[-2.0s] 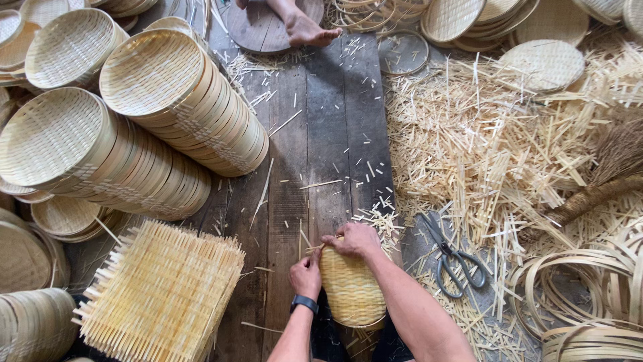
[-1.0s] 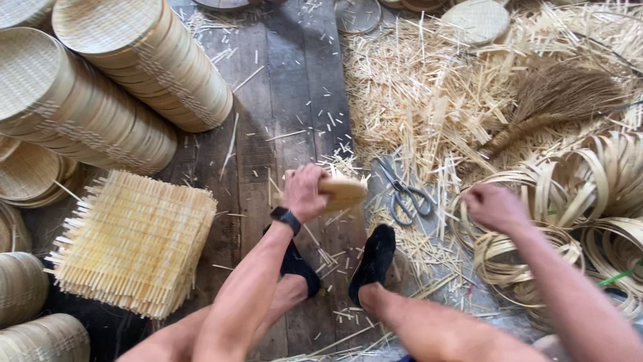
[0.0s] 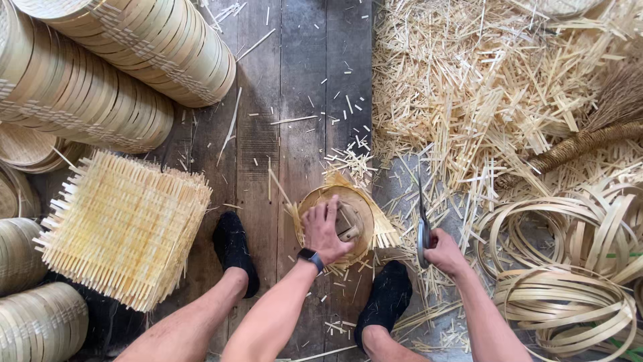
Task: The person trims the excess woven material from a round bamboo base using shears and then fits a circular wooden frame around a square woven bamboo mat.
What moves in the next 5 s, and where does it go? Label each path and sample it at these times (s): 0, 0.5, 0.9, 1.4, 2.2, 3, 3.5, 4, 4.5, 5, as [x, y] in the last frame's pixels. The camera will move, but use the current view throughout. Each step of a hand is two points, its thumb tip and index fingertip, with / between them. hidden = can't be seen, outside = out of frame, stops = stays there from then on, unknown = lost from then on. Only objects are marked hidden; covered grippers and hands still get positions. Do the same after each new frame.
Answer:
round woven bamboo tray: [336, 225] [335, 228] [343, 224] [355, 222] [354, 226] [342, 221] stops
round wooden mold with handle: [338, 223] [337, 227] [344, 223] [356, 221] [356, 226] [343, 220] stops
metal shears: [423, 223] [413, 227] [397, 219] [400, 214] [395, 204] [391, 208] [395, 211] [391, 209] [395, 211] [389, 205]
left hand: [353, 241]/[336, 193] [354, 241]/[342, 196] [369, 238]/[338, 197] [371, 239]/[357, 196] [355, 251]/[368, 207] [365, 227]/[342, 192] [359, 236]/[348, 196] [353, 244]/[355, 204] [355, 226]/[311, 202] [358, 232]/[325, 194]
right hand: [421, 252]/[425, 241] [405, 241]/[423, 239] [403, 235]/[422, 224] [418, 224]/[425, 221] [406, 214]/[422, 212] [403, 231]/[417, 213] [403, 220]/[422, 217] [403, 222]/[420, 214] [403, 223]/[421, 219] [410, 221]/[419, 220]

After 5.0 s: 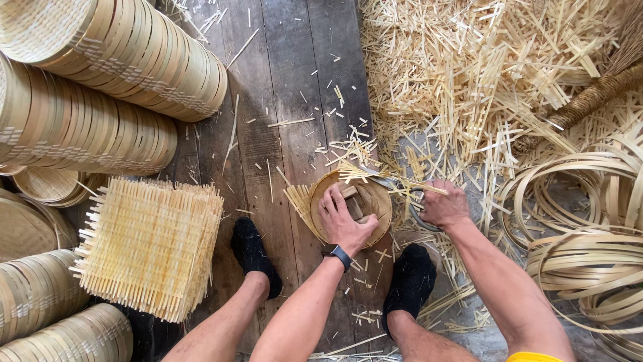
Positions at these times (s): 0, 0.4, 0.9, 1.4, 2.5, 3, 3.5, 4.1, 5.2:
round woven bamboo tray: [351, 211] [351, 212] [350, 212] [347, 212] [351, 217] [349, 221] [351, 224] [351, 228] [346, 231]
round wooden mold with handle: [352, 209] [352, 211] [352, 211] [348, 211] [352, 217] [351, 221] [352, 224] [352, 228] [348, 231]
metal shears: [404, 186] [404, 187] [412, 197] [405, 197] [402, 191] [401, 194] [405, 187] [431, 195] [388, 201]
left hand: [372, 217]/[334, 184] [369, 225]/[342, 185] [366, 229]/[340, 187] [369, 210]/[334, 185] [369, 236]/[362, 197] [361, 244]/[369, 213] [359, 249]/[372, 225] [367, 248]/[371, 224] [358, 255]/[365, 240]
right hand: [428, 199]/[437, 198] [429, 198]/[429, 194] [422, 191]/[429, 196] [417, 194]/[422, 196] [422, 198]/[432, 194] [422, 201]/[435, 208] [413, 199]/[435, 201] [438, 218]/[453, 228] [408, 210]/[414, 197]

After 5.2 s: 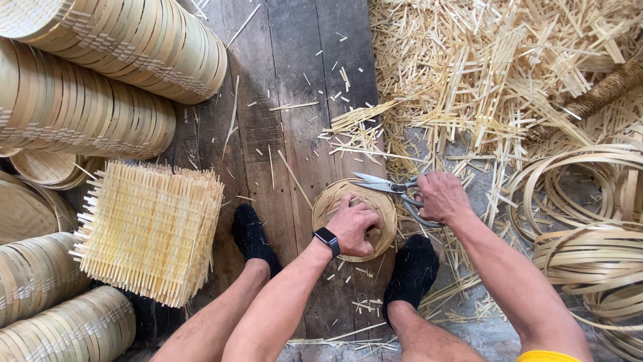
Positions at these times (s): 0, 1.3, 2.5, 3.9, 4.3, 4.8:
round woven bamboo tray: [355, 219] [361, 222] [347, 217] [343, 195] [364, 192] [370, 187]
round wooden mold with handle: [357, 219] [365, 221] [342, 219] [349, 206] [367, 210] [371, 208]
metal shears: [398, 188] [449, 170] stops
left hand: [367, 244]/[374, 229] [379, 186]/[370, 180] [313, 222]/[324, 221] [324, 219]/[319, 201] [329, 209]/[335, 196] [338, 208]/[320, 176]
right hand: [419, 198]/[426, 185] [396, 212]/[399, 212] [392, 226]/[388, 224] [385, 214]/[402, 191] [369, 211]/[395, 181] [371, 208]/[397, 182]

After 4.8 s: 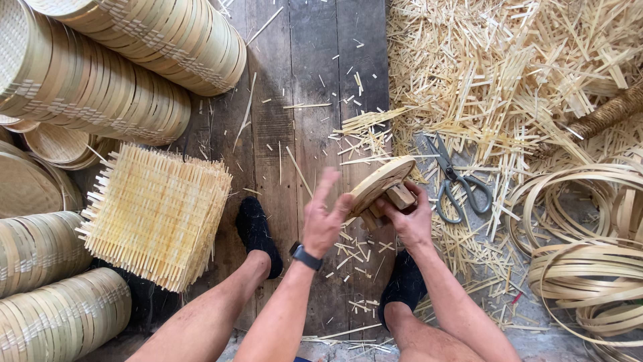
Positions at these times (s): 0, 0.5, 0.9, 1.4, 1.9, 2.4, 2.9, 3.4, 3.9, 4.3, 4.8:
round woven bamboo tray: [378, 186] [379, 180] [349, 186] [304, 183] [326, 195] [347, 198] [358, 193] [368, 170] outside outside outside
round wooden mold with handle: [387, 194] [389, 189] [401, 205] [370, 211] [368, 225] [322, 222] stops
left hand: [350, 200]/[333, 170] [361, 174]/[362, 164] [316, 167]/[322, 161] [245, 156]/[265, 163] [272, 160]/[289, 165] [311, 162]/[308, 159] [387, 244]/[386, 221] [327, 210]/[338, 201] outside [6, 95]/[7, 72] [11, 95]/[11, 73]
right hand: [378, 206]/[404, 184] [375, 204]/[400, 183] [409, 225]/[410, 201] [395, 222]/[390, 204] [383, 226]/[387, 211] [404, 231]/[403, 224] [398, 232]/[398, 228] [399, 236]/[401, 231] [400, 230]/[398, 224] [399, 223]/[399, 218] [399, 218]/[399, 211]

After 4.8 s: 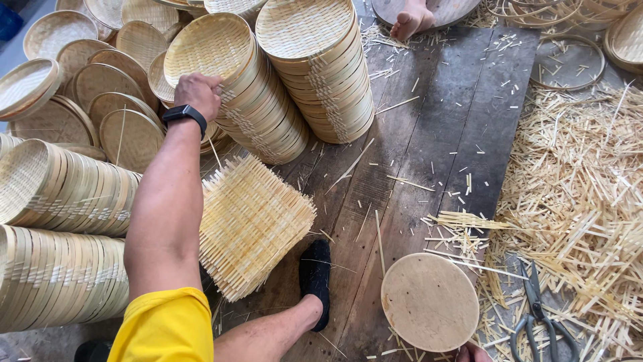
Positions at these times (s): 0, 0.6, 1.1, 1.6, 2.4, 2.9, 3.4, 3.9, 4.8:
round woven bamboo tray: [208, 50] [230, 73] stops
square woven bamboo mat: [252, 225] [250, 229] [248, 221] [402, 253] [436, 296] [446, 295] stops
thin bamboo hoop: hidden hidden hidden hidden hidden hidden outside outside [548, 361]
left hand: [214, 94]/[223, 80] [283, 227]/[258, 181] [268, 253]/[258, 220] [381, 298]/[399, 284] [391, 276]/[387, 269] [401, 277]/[395, 267] [398, 261]/[380, 243] [443, 272]/[434, 251] [488, 293]/[491, 297]
right hand: [463, 334]/[463, 326] [470, 339]/[470, 335] [472, 334]/[461, 333] [514, 337]/[486, 324] [484, 327]/[487, 321] [523, 348]/[533, 341] outside outside outside

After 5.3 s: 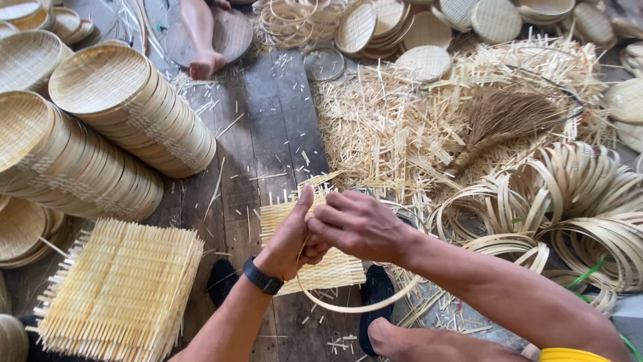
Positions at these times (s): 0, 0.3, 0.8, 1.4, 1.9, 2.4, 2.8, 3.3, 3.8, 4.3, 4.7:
thin bamboo hoop: [360, 256] [364, 263] [323, 222] [303, 195] [314, 224] [319, 220] [313, 211] [306, 222] [313, 232] stops
left hand: [303, 188]/[307, 235] [286, 193]/[294, 234] [256, 192]/[280, 204] [237, 196]/[247, 212] [253, 196]/[251, 215] [255, 205]/[260, 220] [255, 212]/[265, 230] [250, 217]/[257, 222] [276, 235]/[272, 224] [276, 238]/[271, 232] [277, 237]/[272, 233]
right hand: [317, 234]/[316, 223] [309, 228]/[308, 220] [348, 159]/[340, 162] [360, 176]/[343, 193] [353, 180]/[365, 204] [363, 175]/[372, 199] [373, 187]/[368, 206] [345, 201]/[343, 200] [342, 219]/[346, 217] stops

